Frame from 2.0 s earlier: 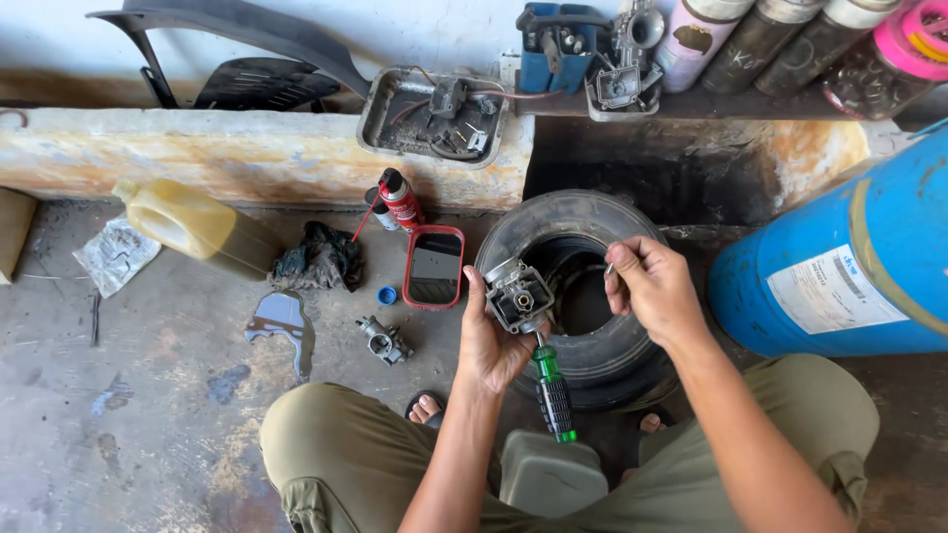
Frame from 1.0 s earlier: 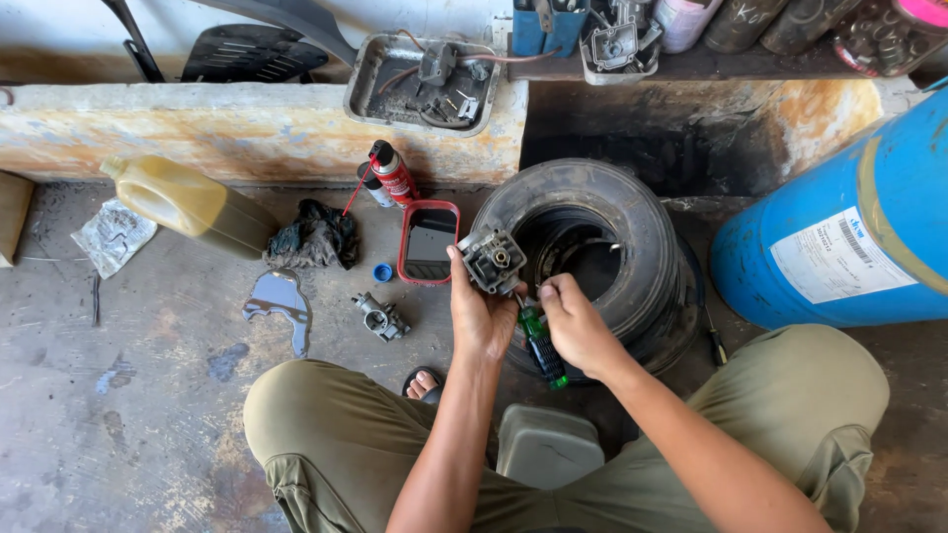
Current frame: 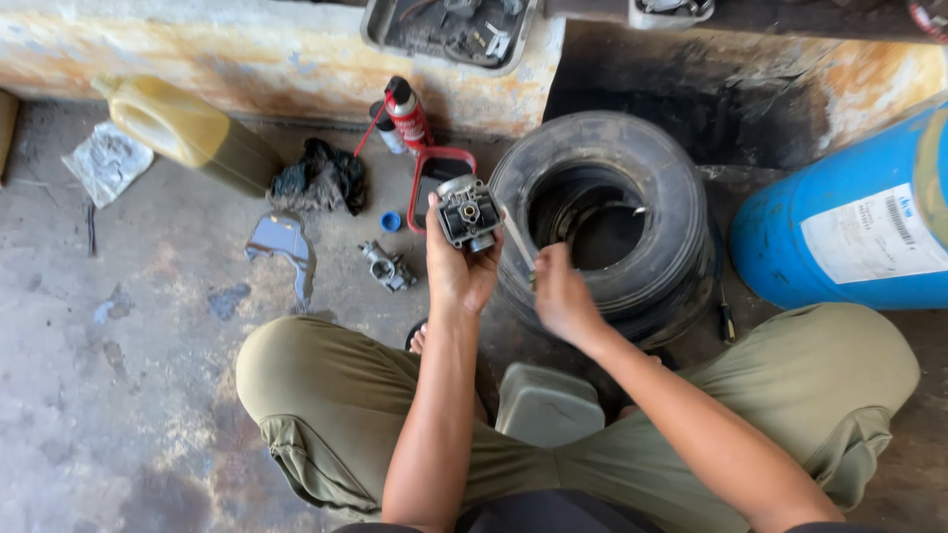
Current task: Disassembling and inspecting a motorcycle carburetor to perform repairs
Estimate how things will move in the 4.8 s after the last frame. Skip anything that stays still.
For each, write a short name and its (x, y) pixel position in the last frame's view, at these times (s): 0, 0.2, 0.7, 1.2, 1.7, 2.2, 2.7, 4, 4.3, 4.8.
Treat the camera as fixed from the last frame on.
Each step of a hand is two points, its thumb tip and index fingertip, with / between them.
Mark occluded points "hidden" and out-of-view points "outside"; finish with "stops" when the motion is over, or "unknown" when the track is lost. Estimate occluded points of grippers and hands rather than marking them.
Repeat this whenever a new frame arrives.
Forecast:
metal carburetor body with black floats: (468, 212) (437, 207) (423, 207) (494, 241) (515, 265) (525, 261) (532, 265) (533, 281) stops
green and black screwdriver: (529, 266) (523, 278) (507, 309) (486, 348) hidden hidden hidden hidden hidden hidden
thin metal float pin: hidden hidden hidden (556, 225) hidden hidden hidden hidden hidden (577, 254)
left hand: (426, 190)/(466, 198) (390, 188)/(425, 196) (386, 197)/(414, 196) (451, 228)/(489, 228) (468, 254)/(502, 251) (502, 293)/(489, 224) (547, 305)/(506, 233) (512, 304)/(514, 257) (512, 302)/(515, 262) (514, 306)/(517, 269)
right hand: (541, 263)/(537, 263) (471, 306)/(474, 302) (468, 293)/(475, 295) (564, 235)/(561, 224) (544, 291)/(550, 244) (545, 290)/(554, 248) (556, 290)/(566, 256) (553, 305)/(564, 271) (555, 306)/(565, 270) (589, 266)/(591, 245)

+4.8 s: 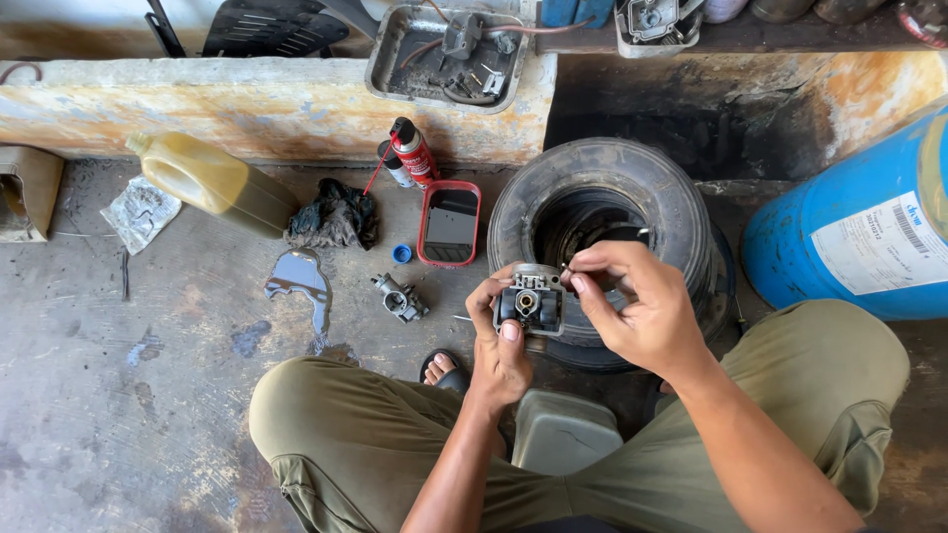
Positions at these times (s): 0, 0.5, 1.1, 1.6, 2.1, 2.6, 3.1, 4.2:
metal carburetor body with black floats: (530, 301) (537, 304) (542, 306) (543, 309) (547, 314) (544, 313) (534, 311) (504, 298)
thin metal float pin: (564, 268) (563, 279) (563, 283) (561, 287) hidden hidden hidden hidden
left hand: (509, 322)/(511, 285) (516, 327)/(517, 289) (528, 333)/(526, 292) (523, 334)/(526, 294) (527, 339)/(532, 296) (525, 335)/(525, 289) (479, 330)/(511, 272) (530, 329)/(487, 270)
right hand: (578, 280)/(577, 259) (587, 279)/(572, 273) (587, 285)/(571, 283) (584, 284)/(574, 290) (577, 287)/(571, 294) (573, 288)/(566, 294) (576, 287)/(549, 261) (544, 295)/(527, 269)

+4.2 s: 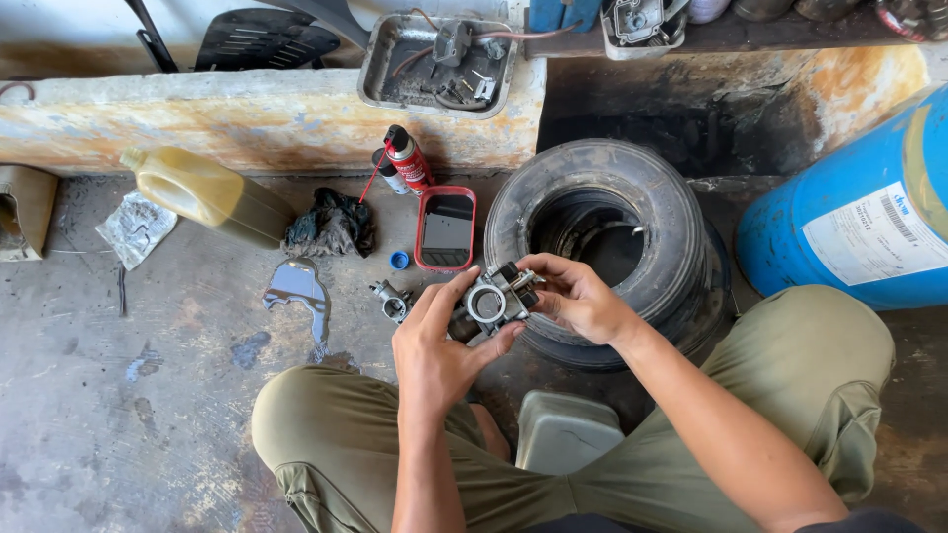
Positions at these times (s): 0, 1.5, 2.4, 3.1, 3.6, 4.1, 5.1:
metal carburetor body with black floats: (496, 299) (498, 287) (433, 239) (472, 241) (458, 240) (485, 264) (502, 292)
gray carburetor float bowl with drain tube: (452, 41) (452, 41) (452, 41) (445, 19) (505, 96) (603, 200) (627, 247)
left hand: (523, 329)/(477, 272) (511, 314)/(472, 258) (398, 251)/(418, 236) (438, 263)/(460, 238) (424, 255)/(455, 226) (427, 270)/(466, 231) (461, 304)/(474, 261)
right hand: (535, 295)/(518, 271) (534, 323)/(523, 244) (463, 76)/(476, 15) (438, 41)/outside (511, 142)/(531, 48) (594, 245)/(649, 164) (599, 285)/(673, 213)

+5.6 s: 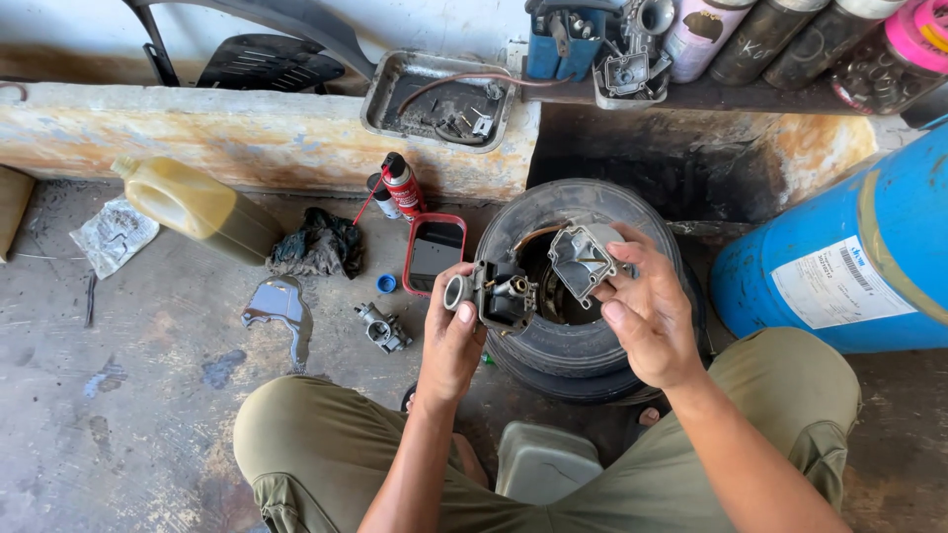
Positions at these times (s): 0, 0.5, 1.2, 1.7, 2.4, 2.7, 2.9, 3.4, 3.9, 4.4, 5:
metal carburetor body with black floats: (490, 296) (490, 300) (499, 306) (505, 305) (506, 308) (514, 307) (514, 307) (515, 307) (514, 307) (513, 314) (505, 312)
gray carburetor float bowl with drain tube: (584, 262) (586, 270) (604, 288) (603, 284) (586, 292) (581, 293) (580, 291) (578, 287) (572, 287) (564, 301) (550, 306)
left hand: (465, 304)/(471, 264) (479, 317)/(473, 272) (515, 330)/(486, 280) (526, 330)/(490, 280) (538, 334)/(500, 293) (538, 332)/(511, 297) (538, 330)/(515, 298) (541, 333)/(519, 299) (542, 331)/(524, 303) (540, 348)/(544, 328) (508, 331)/(443, 268)
right hand: (604, 308)/(615, 248) (582, 328)/(614, 250) (580, 328)/(614, 256) (587, 324)/(615, 254) (574, 339)/(593, 266) (572, 340)/(584, 267) (575, 337)/(586, 263) (574, 331)/(581, 264) (570, 325)/(571, 265) (576, 333)/(554, 266) (542, 323)/(538, 273)

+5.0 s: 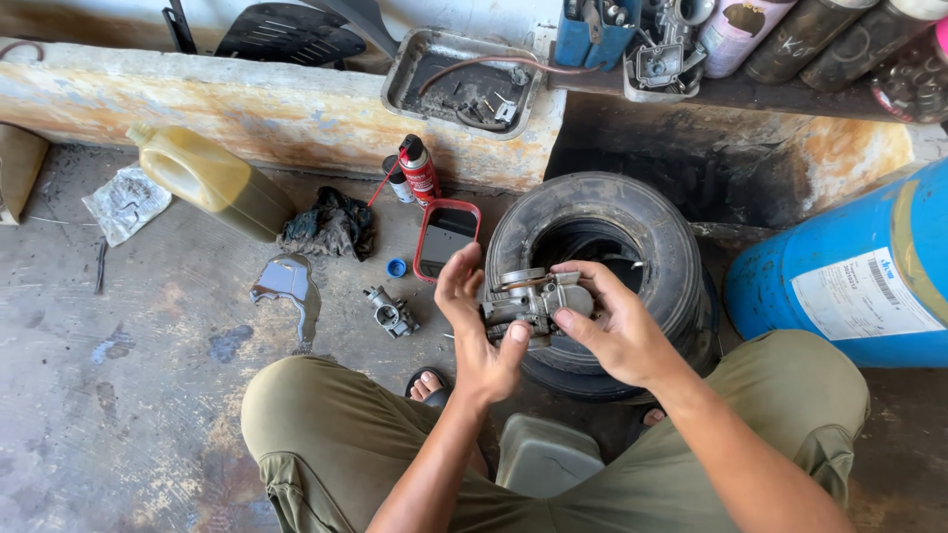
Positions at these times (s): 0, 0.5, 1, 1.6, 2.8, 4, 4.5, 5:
metal carburetor body with black floats: (521, 303) (523, 288) (525, 283) (511, 280) (441, 210) (445, 222) stops
gray carburetor float bowl with drain tube: (570, 299) (573, 288) (576, 286) (556, 284) (485, 201) stops
small silver metal bracket: (505, 111) (505, 111) (505, 111) (505, 111) (505, 111) (523, 96) (529, 90) (522, 73)
left hand: (526, 323)/(460, 255) (537, 304)/(509, 257) (560, 320)/(496, 248) (553, 304)/(475, 252) (470, 203)/(409, 202) (464, 217)/(419, 219) stops
right hand: (558, 315)/(555, 264) (549, 329)/(564, 255) (551, 323)/(576, 241) (530, 304)/(553, 247) (553, 216)/(542, 191) (533, 94)/(526, 81) (533, 103)/(541, 77) (526, 79)/(541, 69)

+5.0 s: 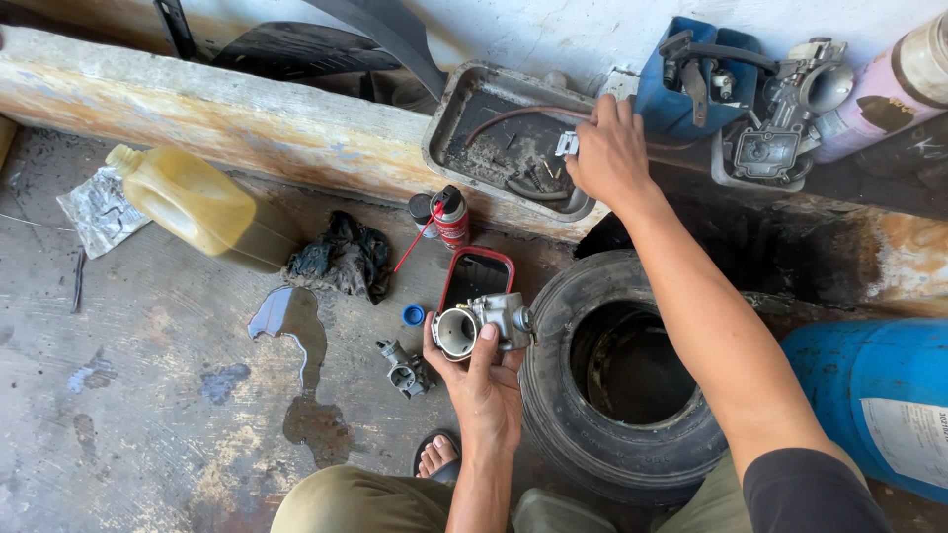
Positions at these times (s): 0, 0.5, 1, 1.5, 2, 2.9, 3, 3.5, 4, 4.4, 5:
metal carburetor body with black floats: (464, 329) (465, 331) (462, 331) (470, 328) (489, 344) (497, 356) (500, 357) (507, 364) (509, 362) (510, 365) (516, 372)
gray carburetor float bowl with drain tube: (508, 320) (510, 322) (506, 321) (518, 325) (541, 352) (548, 366) (550, 369) (559, 377) (560, 376) (563, 381) (571, 389)
small dark screw: hidden hidden hidden (671, 214) (691, 341) (686, 382) (683, 383) (673, 380) (650, 385) (635, 397) (631, 410)
left hand: (488, 336)/(433, 312) (490, 337)/(432, 313) (486, 338)/(431, 313) (494, 333)/(443, 307) (514, 358)/(464, 314) (523, 375)/(468, 319) (526, 377)/(470, 321) (543, 391)/(472, 321) (541, 387)/(476, 323) (540, 392)/(475, 319) (548, 399)/(484, 319)
right hand: (571, 150)/(590, 141) (517, 156)/(511, 146) (519, 118)/(521, 125) (687, 212)/(680, 197) (688, 349)/(691, 335) (684, 391)/(687, 373) (681, 390)/(682, 377) (673, 389)/(674, 373) (656, 391)/(656, 377) (642, 405)/(649, 387) (640, 412)/(649, 405)

